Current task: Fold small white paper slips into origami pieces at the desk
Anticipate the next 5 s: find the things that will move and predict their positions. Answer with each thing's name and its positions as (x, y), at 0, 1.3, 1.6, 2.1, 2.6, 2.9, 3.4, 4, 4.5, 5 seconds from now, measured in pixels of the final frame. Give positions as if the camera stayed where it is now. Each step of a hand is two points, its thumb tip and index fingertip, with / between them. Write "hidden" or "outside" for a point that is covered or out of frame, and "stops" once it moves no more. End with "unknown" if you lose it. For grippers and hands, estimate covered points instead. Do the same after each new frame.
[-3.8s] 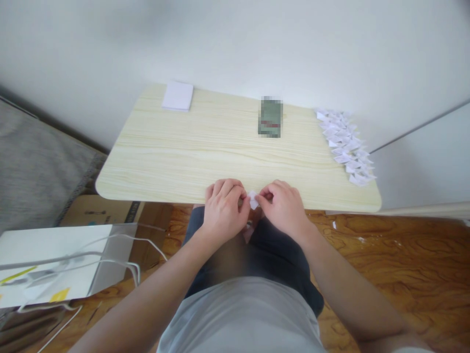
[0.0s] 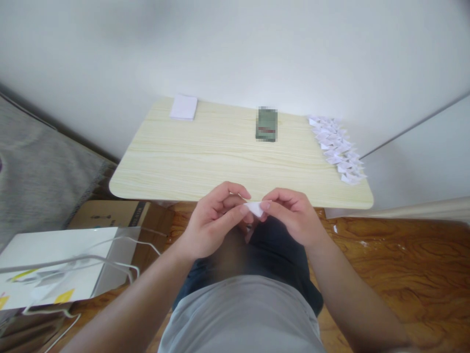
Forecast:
folded white origami piece: (255, 208) (254, 205) (253, 206) (255, 205) (254, 207) (254, 207) (255, 196) (261, 194) (260, 195) (259, 190)
left hand: (247, 208)/(249, 199) (247, 206)/(249, 208) (247, 206)/(248, 209) (249, 211)/(250, 214) (250, 212)/(250, 217) (246, 210)/(247, 217) (247, 202)/(247, 196) (254, 207)/(261, 200) (254, 206)/(261, 200) (252, 199)/(260, 194)
right hand: (261, 204)/(261, 210) (262, 204)/(259, 208) (262, 204)/(259, 209) (256, 210)/(258, 213) (256, 210)/(255, 213) (258, 207)/(255, 210) (266, 198)/(259, 193) (263, 196)/(265, 191) (263, 198)/(264, 194) (261, 193)/(260, 190)

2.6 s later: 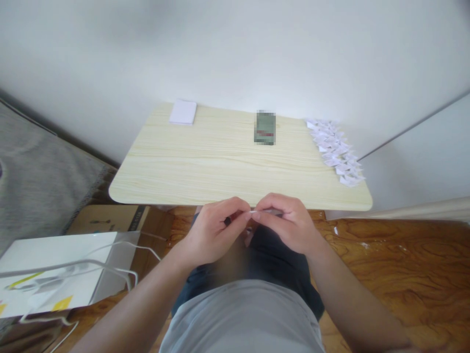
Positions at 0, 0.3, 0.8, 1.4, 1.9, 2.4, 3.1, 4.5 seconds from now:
folded white origami piece: (253, 211) (253, 211) (253, 200) (259, 199) (259, 199) (258, 194) (259, 199) (254, 179)
left hand: (249, 216)/(250, 221) (245, 214)/(246, 221) (246, 206)/(246, 200) (253, 212)/(260, 204) (253, 210)/(260, 204) (251, 204)/(259, 198) (253, 206)/(260, 199) (249, 180)/(253, 183)
right hand: (255, 214)/(254, 218) (257, 212)/(254, 214) (265, 202)/(258, 197) (262, 201)/(264, 196) (262, 202)/(263, 198) (260, 197)/(259, 194) (263, 193)/(260, 197) (260, 181)/(256, 183)

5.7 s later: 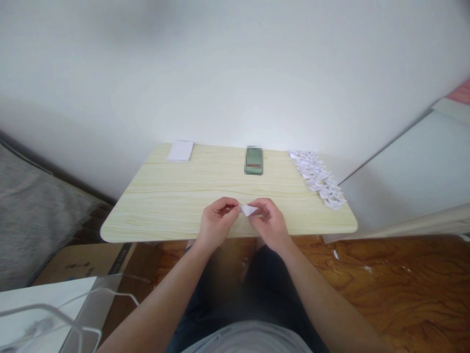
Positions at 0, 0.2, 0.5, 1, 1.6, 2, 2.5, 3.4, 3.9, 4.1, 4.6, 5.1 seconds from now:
folded white origami piece: (248, 209) (244, 210) (245, 210) (249, 215) (251, 216) (251, 218) (247, 217) stops
left hand: (240, 208)/(239, 207) (242, 208)/(240, 207) (240, 208)/(239, 207) (245, 216)/(244, 218) (245, 214)/(242, 219) (245, 216)/(242, 222) (240, 212)/(238, 219) (245, 220)/(243, 222) (245, 218)/(245, 217) (245, 220)/(245, 219) (243, 217)/(242, 209) (238, 217)/(243, 214)
right hand: (251, 215)/(251, 206) (247, 219)/(245, 215) (249, 215)/(251, 215) (250, 219)/(254, 212) (246, 223)/(250, 220) (247, 221)/(251, 227) (250, 220)/(252, 227) (252, 219)/(252, 222) (251, 217)/(251, 220) (251, 220)/(251, 223) (256, 213)/(255, 212) (258, 211)/(254, 213)

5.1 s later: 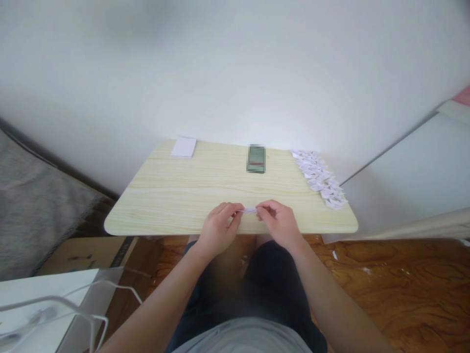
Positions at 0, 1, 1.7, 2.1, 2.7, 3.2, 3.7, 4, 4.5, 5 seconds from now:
folded white origami piece: (248, 210) (250, 217) (258, 214) (337, 203) (349, 209) stops
left hand: (240, 214)/(244, 211) (246, 218)/(246, 220) (249, 216)/(249, 208) (231, 207)/(230, 201) (232, 205)/(231, 200) (195, 172)/(195, 169) (186, 154)/(183, 152) (184, 155)/(182, 153) (184, 154)/(184, 154) (181, 145)/(181, 145)
right hand: (260, 208)/(256, 210) (256, 215)/(253, 217) (268, 212)/(264, 213) (347, 202)/(345, 203) (354, 207)/(356, 206) (293, 191)/(292, 192) (248, 193)/(246, 194) (248, 192)/(246, 194) (248, 193)/(246, 194) (246, 190)/(244, 187)

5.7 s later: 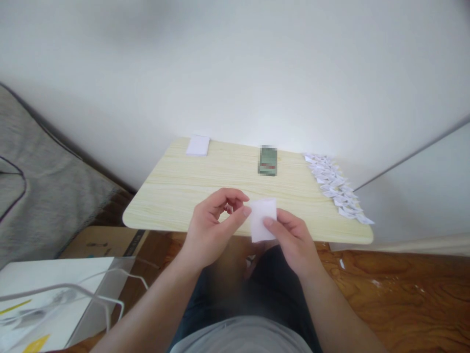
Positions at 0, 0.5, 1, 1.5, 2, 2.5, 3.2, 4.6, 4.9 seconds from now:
white paper slip: (263, 219) (266, 229) (268, 231) (269, 230) (268, 230) (266, 231) (260, 223) (265, 215) (267, 218)
left hand: (248, 209)/(247, 202) (256, 221)/(252, 223) (257, 219)/(255, 225) (258, 220)/(256, 225) (255, 216)/(254, 226) (254, 214)/(252, 225) (253, 211)/(248, 225) (258, 218)/(253, 229) (266, 227)/(261, 228)
right hand: (265, 218)/(257, 217) (270, 224)/(256, 225) (273, 220)/(265, 235) (273, 218)/(270, 237) (273, 221)/(277, 240) (272, 221)/(274, 235) (268, 222)/(268, 239) (281, 222)/(277, 220) (281, 221)/(279, 221)

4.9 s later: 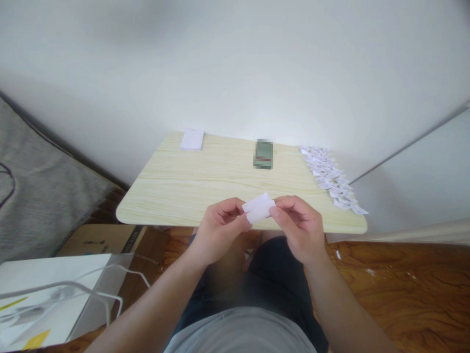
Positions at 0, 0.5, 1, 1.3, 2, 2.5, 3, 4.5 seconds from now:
white paper slip: (258, 208) (253, 230) (255, 232) (255, 233) (254, 235) (256, 225) (255, 227) (257, 204)
left hand: (258, 217)/(253, 219) (253, 214)/(254, 217) (254, 216)/(258, 220) (257, 222)/(257, 221) (255, 221)/(254, 226) (254, 217)/(253, 219) (255, 218)/(253, 221) (251, 208)/(245, 216)
right hand: (273, 210)/(271, 211) (265, 224)/(265, 224) (265, 224)/(266, 223) (264, 224)/(267, 222) (260, 224)/(262, 229) (264, 218)/(264, 218) (263, 216)/(262, 219) (258, 201)/(258, 205)

